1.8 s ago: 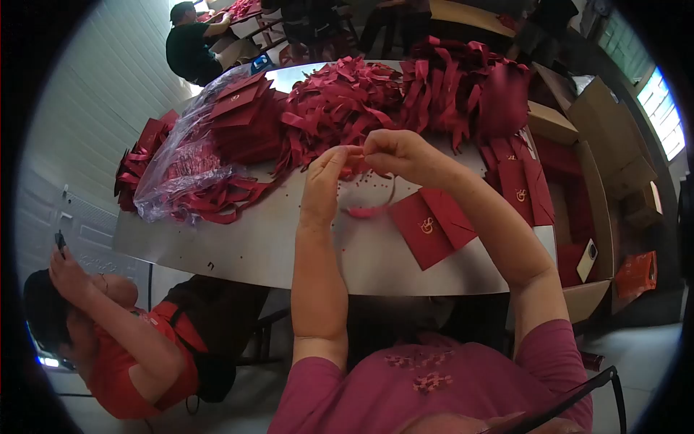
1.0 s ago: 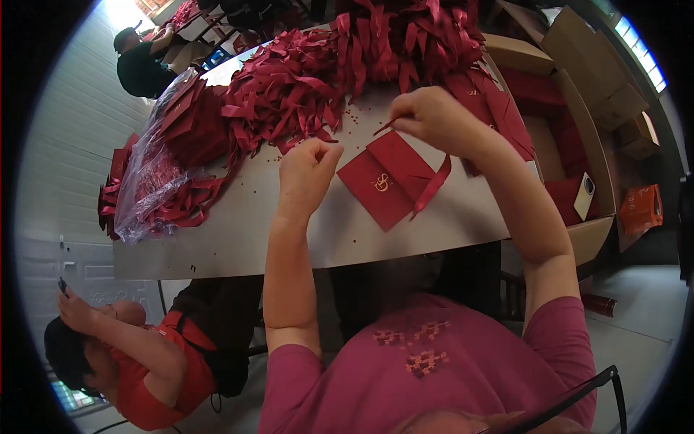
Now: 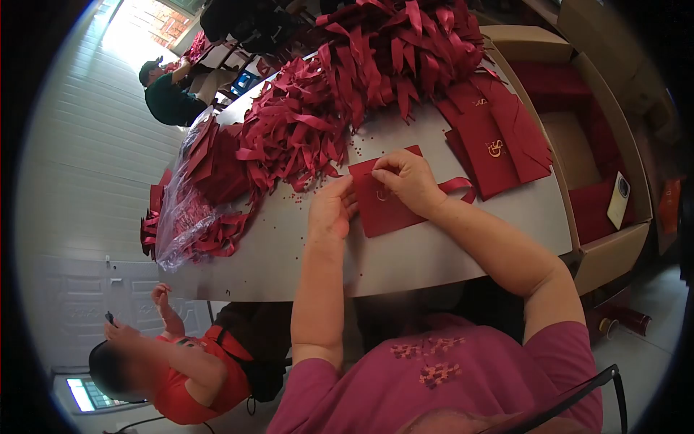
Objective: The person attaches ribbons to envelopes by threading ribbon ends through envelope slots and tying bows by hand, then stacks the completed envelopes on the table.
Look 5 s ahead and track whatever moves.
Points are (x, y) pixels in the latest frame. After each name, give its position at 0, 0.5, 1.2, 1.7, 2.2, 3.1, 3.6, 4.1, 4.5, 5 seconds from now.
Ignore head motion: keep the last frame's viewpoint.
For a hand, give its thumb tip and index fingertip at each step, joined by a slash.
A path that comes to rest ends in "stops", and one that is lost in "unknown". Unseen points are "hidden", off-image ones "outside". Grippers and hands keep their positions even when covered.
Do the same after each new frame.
red paper envelope with gold logo: (391, 193) (392, 188) (390, 189) (389, 187) (390, 185) (389, 188) (401, 194) (416, 193) (422, 198) (418, 201)
red satin ribbon: (455, 186) (455, 185) (457, 183) (455, 181) (455, 182) (454, 180) (452, 177) (437, 153) (450, 169) (433, 170)
left hand: (350, 177)/(353, 175) (354, 171)/(360, 165) (358, 175)/(361, 166) (362, 183)/(357, 171) (366, 178)/(363, 171) (354, 175)/(355, 170) (367, 181)/(365, 175) (376, 185)/(378, 168) (379, 185)/(382, 175) (383, 193)/(383, 184)
right hand: (376, 172)/(375, 171) (382, 165)/(382, 164) (380, 168)/(381, 168) (380, 167)/(380, 166) (380, 168)/(382, 166) (381, 174)/(382, 170) (382, 181)/(384, 176) (392, 173)/(391, 171) (394, 179)/(391, 179) (393, 182)/(394, 182)

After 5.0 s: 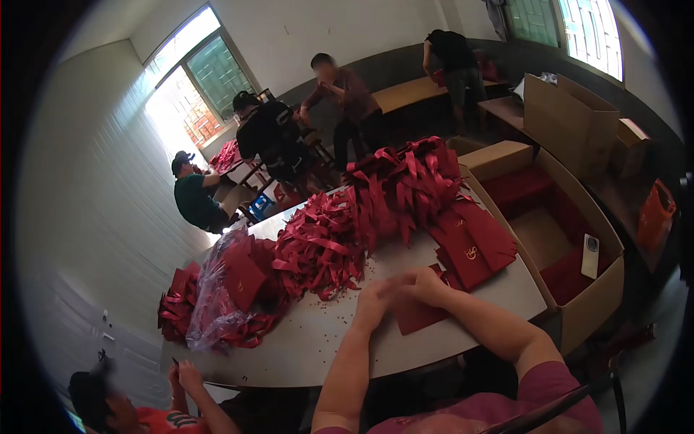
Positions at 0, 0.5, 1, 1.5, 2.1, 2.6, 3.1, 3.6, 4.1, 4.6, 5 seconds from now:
red paper envelope with gold logo: (419, 301) (422, 300) (400, 282) (407, 293) (407, 293) (407, 288) (407, 284) (405, 287) (400, 295) (403, 289) (400, 288)
red satin ribbon: (428, 275) (414, 277) (401, 279) (401, 264) (391, 279) (393, 271) (394, 266) (392, 270) (389, 276) stops
left hand: (393, 296)/(393, 289) (389, 294)/(390, 290) (369, 290)/(370, 288) (374, 291)/(378, 285) (351, 287)/(350, 289) (384, 299)/(382, 297) (387, 301)/(383, 290) (387, 300)/(385, 299) (396, 308)/(400, 298) (382, 297)/(383, 298) (386, 302)/(389, 297)
right hand: (399, 288)/(400, 288) (407, 295)/(404, 282) (478, 271)/(476, 264) (419, 230)/(421, 227) (402, 280)/(398, 281) (399, 279)/(393, 277) (400, 276)/(395, 273) (399, 283)/(393, 279) (399, 289)/(394, 285) (400, 294)/(401, 289) (398, 298)/(398, 293)

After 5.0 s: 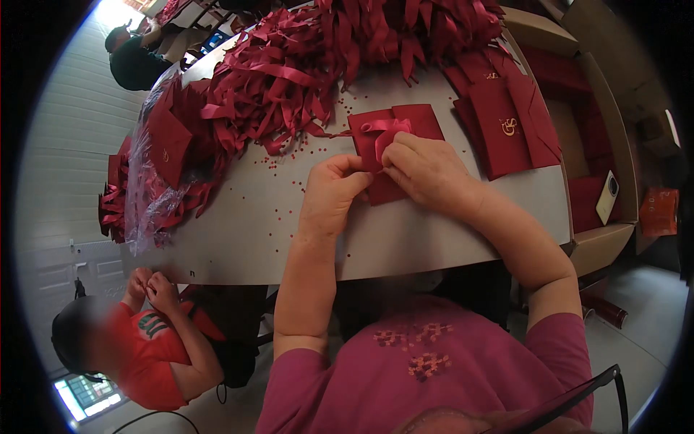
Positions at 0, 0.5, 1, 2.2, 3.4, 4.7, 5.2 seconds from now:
red paper envelope with gold logo: (398, 154) (399, 148) (400, 143) (397, 147) (402, 140) (398, 152) (387, 164)
red satin ribbon: (385, 131) (382, 128) (388, 125) (393, 125) (407, 116) (357, 167) (335, 236)
left hand: (371, 172)/(376, 165) (374, 174)/(377, 170) (375, 178)/(387, 166) (372, 176)/(373, 176) (347, 149)/(345, 147) (397, 216)/(402, 192) (303, 149)/(312, 151)
right hand: (393, 170)/(395, 163) (391, 174)/(393, 168) (392, 169)/(389, 159) (416, 104)/(410, 96) (420, 105)/(410, 91) (412, 105)/(397, 107) (548, 71)/(507, 53)

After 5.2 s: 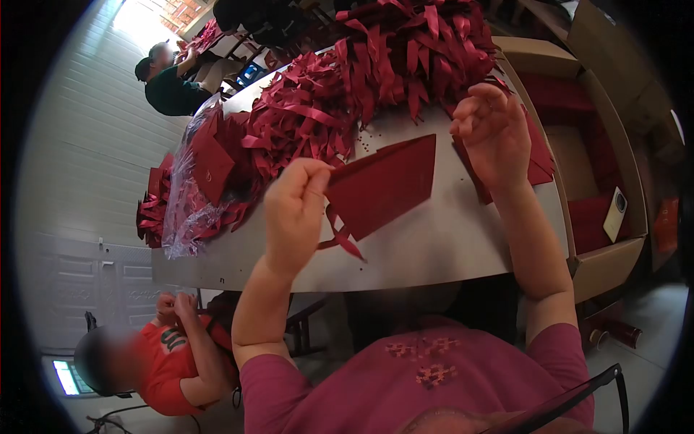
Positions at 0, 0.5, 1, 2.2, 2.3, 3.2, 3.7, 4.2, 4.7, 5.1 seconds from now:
red paper envelope with gold logo: (382, 187) (400, 204) (395, 202) (385, 199) (387, 198) (411, 204) stops
red satin ribbon: (342, 239) (345, 232) (320, 236) (333, 217) (334, 215) (338, 204) (333, 206) (337, 181) hidden hidden
red satin ribbon: hidden hidden hidden hidden hidden (381, 139) (353, 139) (444, 152) (460, 172) (459, 173)
left hand: (320, 175)/(327, 176) (354, 178)/(358, 180) (362, 190)/(350, 179) (365, 173)/(369, 172) (372, 174)/(377, 172) (386, 183)/(387, 181) (375, 177)/(379, 177) (378, 177)/(382, 175) stops
right hand: (512, 97)/(472, 89) (402, 184)/(401, 176) (399, 188)/(397, 182) (381, 168)/(377, 162) (349, 155)/(348, 151) (403, 137)/(398, 126) (358, 144)/(354, 141) (406, 168)/(406, 162) stops

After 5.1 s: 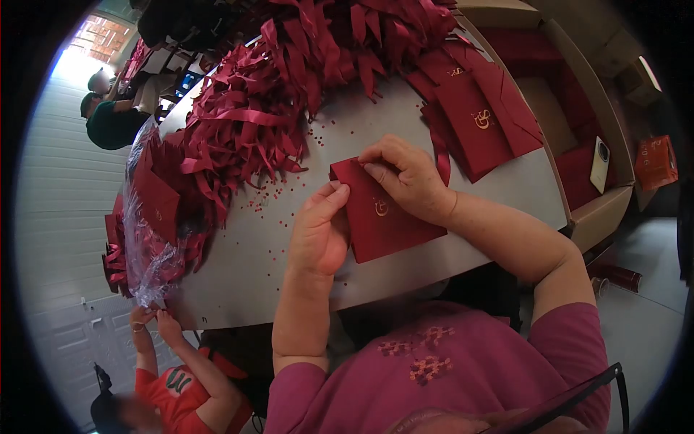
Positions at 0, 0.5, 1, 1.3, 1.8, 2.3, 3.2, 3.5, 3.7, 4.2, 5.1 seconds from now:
red paper envelope with gold logo: (387, 206) (378, 208) (375, 217) (386, 216) (385, 209) (395, 210) (383, 204) (377, 196) (378, 194) (383, 194) (376, 202)
red satin ribbon: hidden hidden (281, 217) hidden hidden hidden (288, 202) (283, 203) (282, 203) (285, 202) (338, 236)
red satin ribbon: (440, 157) (436, 156) (430, 159) (436, 161) (418, 146) (422, 154) (429, 170) (429, 150) (445, 131) (412, 112) (358, 183)
left hand: (344, 188)/(349, 177) (338, 180)/(339, 176) (337, 185)/(337, 175) (344, 187)/(346, 177) (342, 185)/(344, 170) (353, 185)/(356, 170) (346, 182)/(349, 180) (339, 180)/(342, 180) (336, 177)/(338, 180) (342, 176)/(341, 177) (328, 192)/(332, 188)
right hand: (372, 167)/(369, 159) (367, 181)/(364, 176) (348, 183)/(354, 185) (350, 182)/(354, 174) (353, 174)/(352, 170) (353, 176)/(362, 162) (541, 187)/(533, 173) (563, 152)/(556, 143) (572, 118)/(573, 108) (545, 29)/(553, 18) (391, 172)/(392, 166)

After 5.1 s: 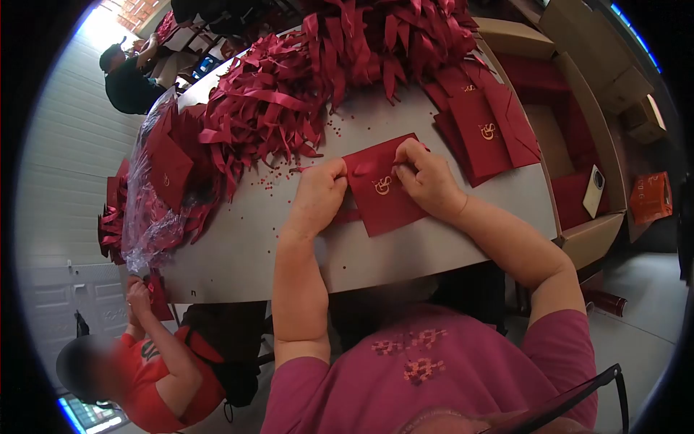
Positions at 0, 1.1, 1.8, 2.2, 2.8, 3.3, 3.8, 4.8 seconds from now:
red paper envelope with gold logo: (388, 186) (406, 182) (397, 191) (397, 191) (396, 191) (401, 173) (399, 163) (396, 162)
red satin ribbon: (346, 217) (346, 218) (331, 217) (331, 217) hidden hidden hidden hidden
red satin ribbon: (371, 171) (394, 157) (389, 157) (375, 164) (388, 171) (394, 146) (395, 138) (391, 136)
left hand: (343, 175)/(346, 173) (356, 175)/(356, 167) (341, 167)/(344, 157) (335, 176)/(335, 169) (359, 212)/(354, 205) (359, 181)/(352, 174) (368, 178)/(366, 162) (363, 167)/(358, 170)
right hand: (402, 165)/(404, 160) (419, 136)/(420, 130) (419, 132)/(414, 124) (405, 164)/(402, 153) (389, 207)/(387, 200) (394, 180)/(391, 173) (396, 169)/(392, 161) (392, 180)/(388, 172)

